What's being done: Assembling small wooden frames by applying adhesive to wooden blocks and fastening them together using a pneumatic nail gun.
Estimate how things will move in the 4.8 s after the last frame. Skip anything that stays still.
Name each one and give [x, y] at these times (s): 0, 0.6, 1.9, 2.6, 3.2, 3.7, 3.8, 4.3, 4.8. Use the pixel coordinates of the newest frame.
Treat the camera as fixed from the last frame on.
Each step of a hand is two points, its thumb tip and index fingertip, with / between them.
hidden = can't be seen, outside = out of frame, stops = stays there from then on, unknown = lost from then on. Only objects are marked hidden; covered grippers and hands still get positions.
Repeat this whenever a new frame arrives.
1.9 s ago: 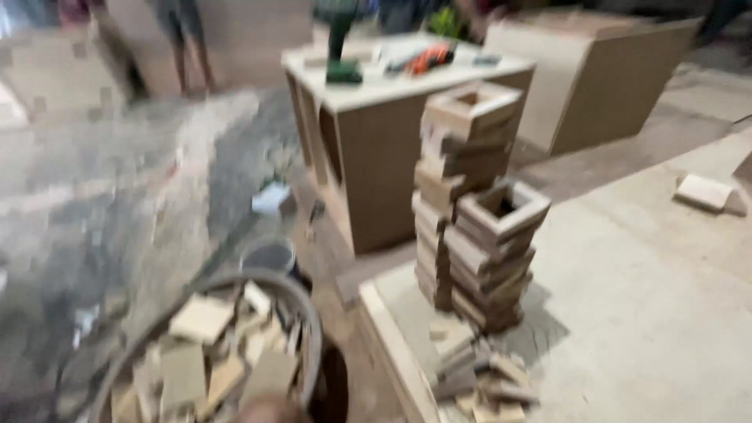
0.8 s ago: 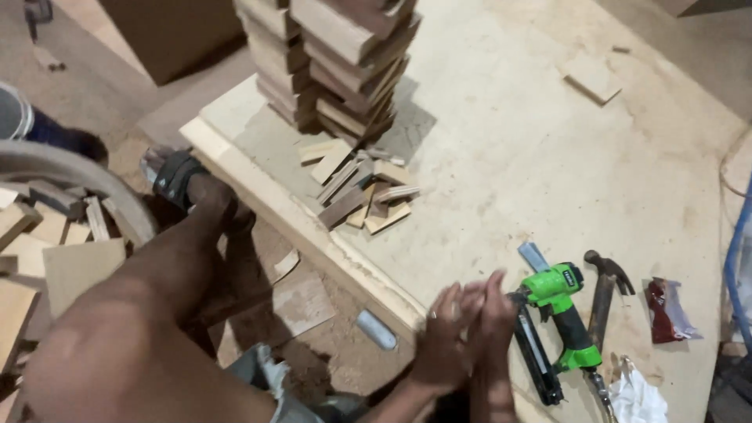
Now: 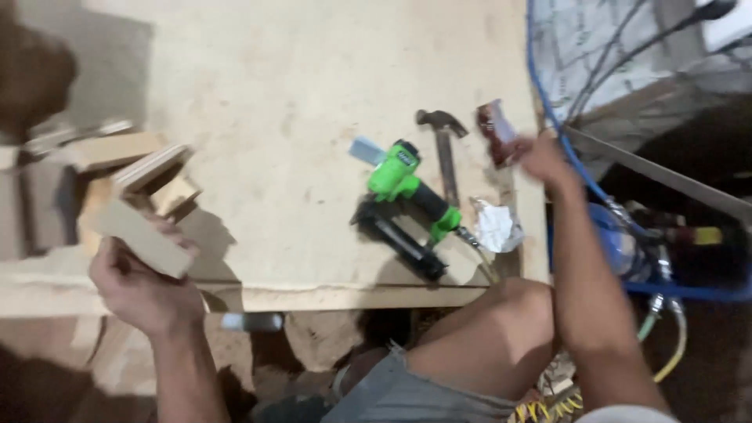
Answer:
white plastic glue bag: [497, 227] [510, 151] [263, 262] [496, 221] [492, 206] stops
pale plywood block: [141, 239] [284, 237] [187, 304] [204, 228] [296, 172] [292, 174] [293, 179] [285, 193] [285, 213]
reddish-brown plywood block: [153, 168] [153, 168] [153, 168] [153, 168] [159, 164] [168, 159] [200, 158] [162, 215] [255, 219]
left hand: [107, 236]/[142, 205] [257, 218]/[298, 202] [197, 309]/[217, 264] [160, 213]/[204, 193] [186, 170]/[137, 134] [149, 154]/[171, 127] [187, 171]/[173, 117] [95, 176]/[204, 169] [275, 235]/[267, 200]
right hand: [521, 152]/[504, 144] [529, 125]/[520, 120] [273, 266]/[303, 269] [467, 178]/[490, 184] [284, 194]/[294, 188] [283, 186]/[279, 165] [285, 198]/[277, 159] [280, 222]/[277, 168] [274, 230]/[272, 205]

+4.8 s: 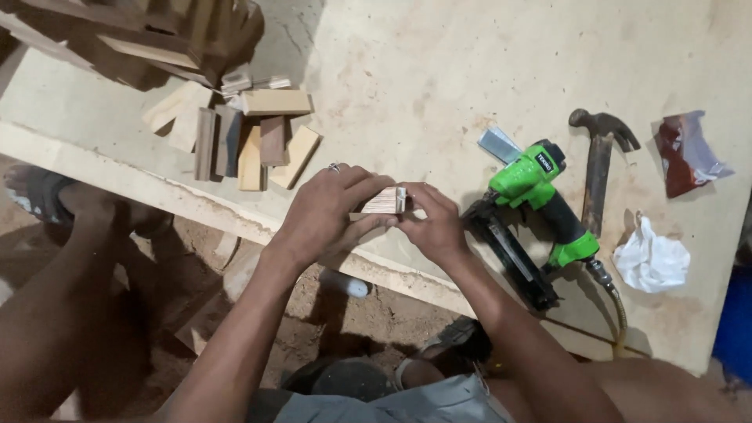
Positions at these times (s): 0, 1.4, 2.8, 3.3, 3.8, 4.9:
reddish-brown plywood block: [378, 201] [385, 200] [395, 201] stops
left hand: [392, 221]/[394, 185] [390, 218]/[400, 188] [399, 220]/[405, 190] [400, 220]/[405, 189] [400, 220]/[406, 189] [404, 225]/[404, 197]
right hand: [390, 214]/[395, 190] [392, 215]/[397, 195] [407, 238]/[415, 187] [421, 248]/[420, 193] [425, 242]/[419, 193] [550, 244]/[576, 189]

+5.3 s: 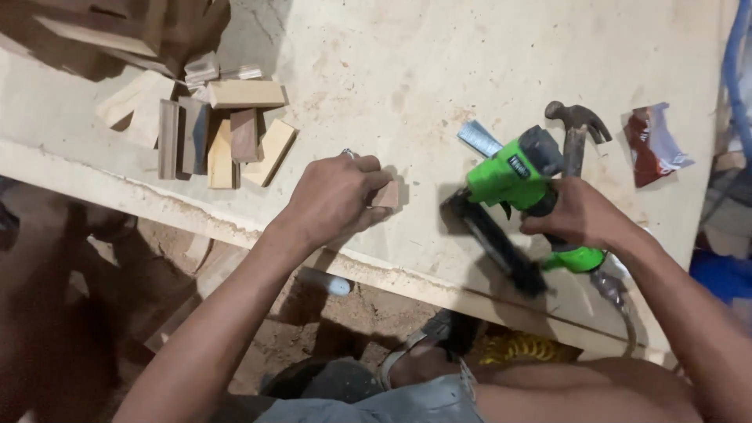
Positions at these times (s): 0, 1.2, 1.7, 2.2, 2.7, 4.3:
green pneumatic nail gun: [523, 206] [463, 172] [461, 163] [454, 159] [503, 212] [519, 231]
pale plywood block: hidden hidden hidden hidden [377, 190] [369, 151]
reddish-brown plywood block: [385, 195] [387, 194] [389, 195] [388, 196] [336, 176] [326, 166]
left hand: [392, 214]/[379, 193] [394, 191]/[374, 200] [391, 201]/[380, 197] [393, 210]/[386, 189] [352, 174]/[355, 170] unknown
right hand: [521, 229]/[532, 215] [467, 215]/[447, 193] [464, 207]/[453, 201] [471, 204]/[493, 207] [506, 226]/[505, 233] [643, 234]/[664, 216]

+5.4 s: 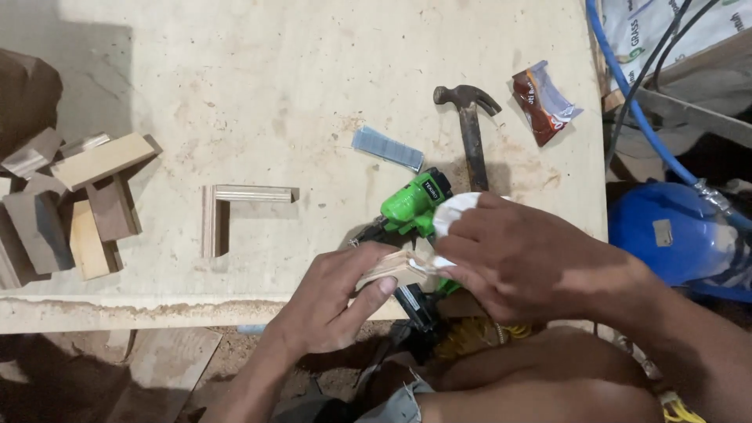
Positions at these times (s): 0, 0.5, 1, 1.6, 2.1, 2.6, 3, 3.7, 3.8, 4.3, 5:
white plastic glue bag: [456, 223] [558, 210] [551, 219] stops
pale plywood block: [253, 194] [253, 194] [253, 194] [243, 225] hidden hidden hidden hidden hidden hidden hidden
reddish-brown plywood block: [210, 222] [210, 222] [210, 222] [223, 230] [237, 238] [269, 246] [270, 250] stops
yellowish plywood block: [388, 268] [303, 237] [319, 247] [314, 229] [286, 232] [295, 235] [294, 237] [295, 240] [296, 238] stops
left hand: [387, 281]/[403, 265] [290, 222]/[329, 198] [297, 228]/[339, 213] [227, 256]/[220, 234] [261, 260]/[240, 223] [283, 267]/[272, 227] [285, 266]/[276, 232] [287, 266]/[280, 232] [285, 267]/[279, 232] [283, 268]/[277, 236] [278, 269]/[275, 235]
right hand: [449, 274]/[461, 270] [526, 223]/[544, 194] [317, 264]/[322, 230] [328, 245]/[310, 202] [291, 250]/[280, 213] [293, 249]/[272, 218] [297, 249]/[275, 218] [298, 252]/[279, 220] [299, 252]/[279, 222] [304, 249]/[282, 224] [303, 247]/[281, 227]

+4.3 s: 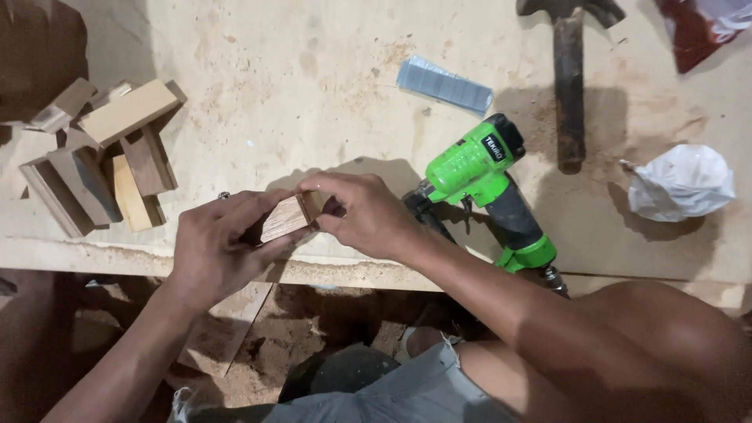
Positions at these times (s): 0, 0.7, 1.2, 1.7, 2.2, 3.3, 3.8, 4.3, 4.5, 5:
right hand: [323, 215]/[297, 187] [322, 213]/[294, 191] [322, 211]/[301, 194] [317, 212]/[304, 196] [316, 211]/[303, 197] [318, 211]/[302, 199] [318, 211]/[303, 198] [317, 212]/[302, 198] [316, 213]/[303, 202] [312, 214]/[298, 194]

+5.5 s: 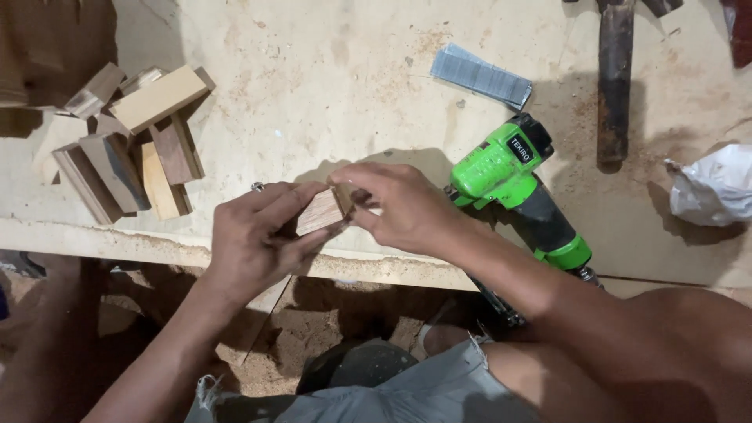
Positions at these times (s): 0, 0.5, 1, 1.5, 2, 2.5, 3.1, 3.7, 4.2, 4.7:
green pneumatic nail gun: [511, 197] [505, 208] [531, 186] [412, 192] [385, 189] [389, 171] [517, 193] [510, 221] stops
white plastic glue bag: [712, 188] [712, 188] [712, 188] [712, 188] [712, 188] [712, 188] [712, 188] [697, 180] outside [487, 229]
pale plywood block: hidden hidden hidden hidden hidden hidden [303, 227] [316, 202] [298, 161] [249, 196]
reddish-brown plywood block: [318, 211] [322, 215] [328, 212] [338, 206] [333, 203] [333, 207] [294, 203] [255, 200] [260, 236] [219, 280]
yellowish plywood block: [344, 197] hidden hidden hidden hidden hidden [296, 168] [278, 142] [199, 171] [148, 209]
left hand: [335, 231]/[321, 182] [340, 231]/[331, 195] [337, 220]/[336, 208] [351, 222]/[332, 212] [348, 217]/[337, 205] [343, 215]/[327, 210] [260, 154]/[251, 152] [312, 238]/[259, 146] [178, 208]/[318, 167] [163, 242]/[269, 216]
right hand: [357, 218]/[338, 166] [509, 243]/[525, 191] [536, 283]/[518, 207] [427, 277]/[425, 257] [406, 274]/[389, 223] [432, 249]/[419, 181] [525, 198]/[529, 172] [668, 190]/[696, 144] outside [452, 161]/[442, 161]

